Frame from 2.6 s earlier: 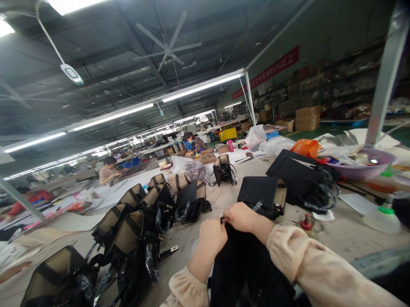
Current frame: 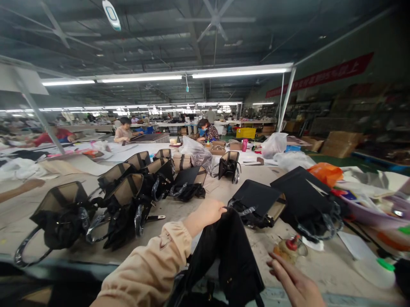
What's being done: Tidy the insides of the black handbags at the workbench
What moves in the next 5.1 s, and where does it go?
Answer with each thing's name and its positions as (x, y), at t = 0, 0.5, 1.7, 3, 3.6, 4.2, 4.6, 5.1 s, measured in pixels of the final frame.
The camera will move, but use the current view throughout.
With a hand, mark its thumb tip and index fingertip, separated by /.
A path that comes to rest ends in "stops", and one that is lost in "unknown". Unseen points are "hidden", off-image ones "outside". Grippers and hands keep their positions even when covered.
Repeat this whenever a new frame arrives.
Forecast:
black handbag with black lining: (224, 256) (230, 248) (242, 152) (232, 167) (211, 223) (214, 242) (209, 250) (209, 252)
left hand: (225, 210)/(222, 213) (225, 205)/(221, 210) (233, 117)/(231, 125) (222, 123)/(217, 132) (186, 196)/(183, 203) (195, 212)/(197, 211) (192, 211)/(195, 205) (191, 210)/(194, 209)

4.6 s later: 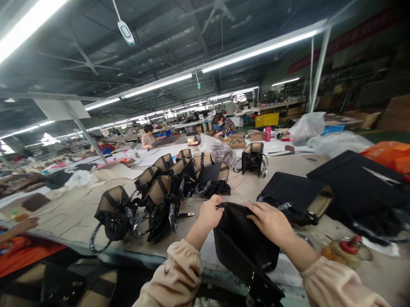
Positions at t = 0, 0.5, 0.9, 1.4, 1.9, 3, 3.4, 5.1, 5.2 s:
black handbag with black lining: (245, 249) (244, 251) (243, 251) (239, 249) (238, 251) (237, 249) (239, 249) (241, 238) (241, 240)
right hand: (251, 214)/(245, 204) (257, 216)/(243, 207) (242, 212)/(234, 202) (227, 201)/(230, 205) (229, 205)/(230, 206) (229, 206)/(229, 206) (228, 206)/(230, 203) (260, 215)/(263, 215) (260, 212)/(265, 216)

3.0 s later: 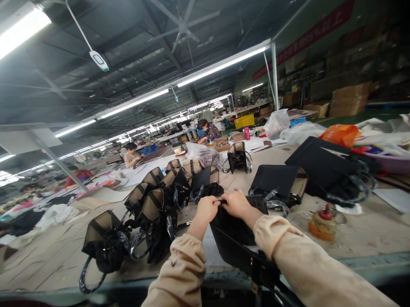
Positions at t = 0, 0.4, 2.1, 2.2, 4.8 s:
black handbag with black lining: (238, 243) (240, 243) (239, 230) (240, 233) (234, 231)
right hand: (223, 204)/(223, 204) (222, 204)/(224, 202) (251, 205)/(254, 205) (251, 203)/(256, 206) (252, 266)/(260, 239)

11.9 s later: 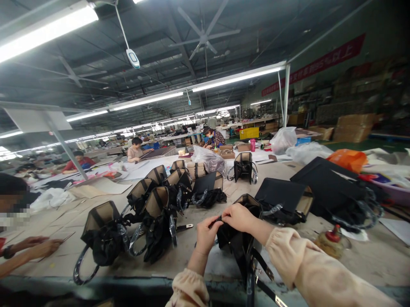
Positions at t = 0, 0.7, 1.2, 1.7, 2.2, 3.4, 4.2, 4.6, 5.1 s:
black handbag with black lining: (240, 230) (240, 233) (240, 232) (241, 230) (240, 230) (240, 231) (242, 232) (249, 248) (259, 261)
left hand: (220, 222)/(220, 218) (220, 220)/(221, 219) (219, 219)/(220, 221) (220, 220)/(221, 221) (220, 219)/(221, 221) (221, 215)/(223, 217) (220, 213)/(221, 215) (223, 226)/(225, 229) (226, 229)/(227, 233)
right hand: (224, 218)/(224, 223) (224, 216)/(226, 220) (231, 218)/(231, 220) (230, 213)/(233, 216) (230, 212)/(234, 214) (233, 213)/(228, 202) (263, 265)/(247, 239) (283, 288)/(264, 259) (297, 285)/(288, 267)

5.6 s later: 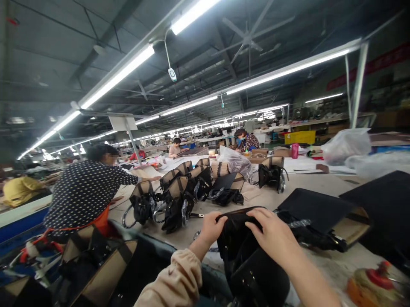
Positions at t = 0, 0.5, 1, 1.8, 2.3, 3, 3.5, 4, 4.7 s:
black handbag with black lining: (251, 258) (249, 249) (247, 232) stops
left hand: (225, 217)/(225, 223) (231, 217)/(230, 224) (235, 211)/(231, 218) (235, 210)/(231, 217) (235, 211)/(233, 218) (236, 217)/(234, 221) (232, 212)/(236, 215) (232, 213)/(236, 215) (233, 216)/(234, 219)
right hand: (250, 220)/(247, 215) (246, 217)/(248, 215) (252, 211)/(256, 217) (253, 210)/(257, 217) (253, 208)/(256, 215) (255, 210)/(254, 209) (256, 211)/(256, 210) (255, 212)/(256, 210) (252, 209)/(256, 206)

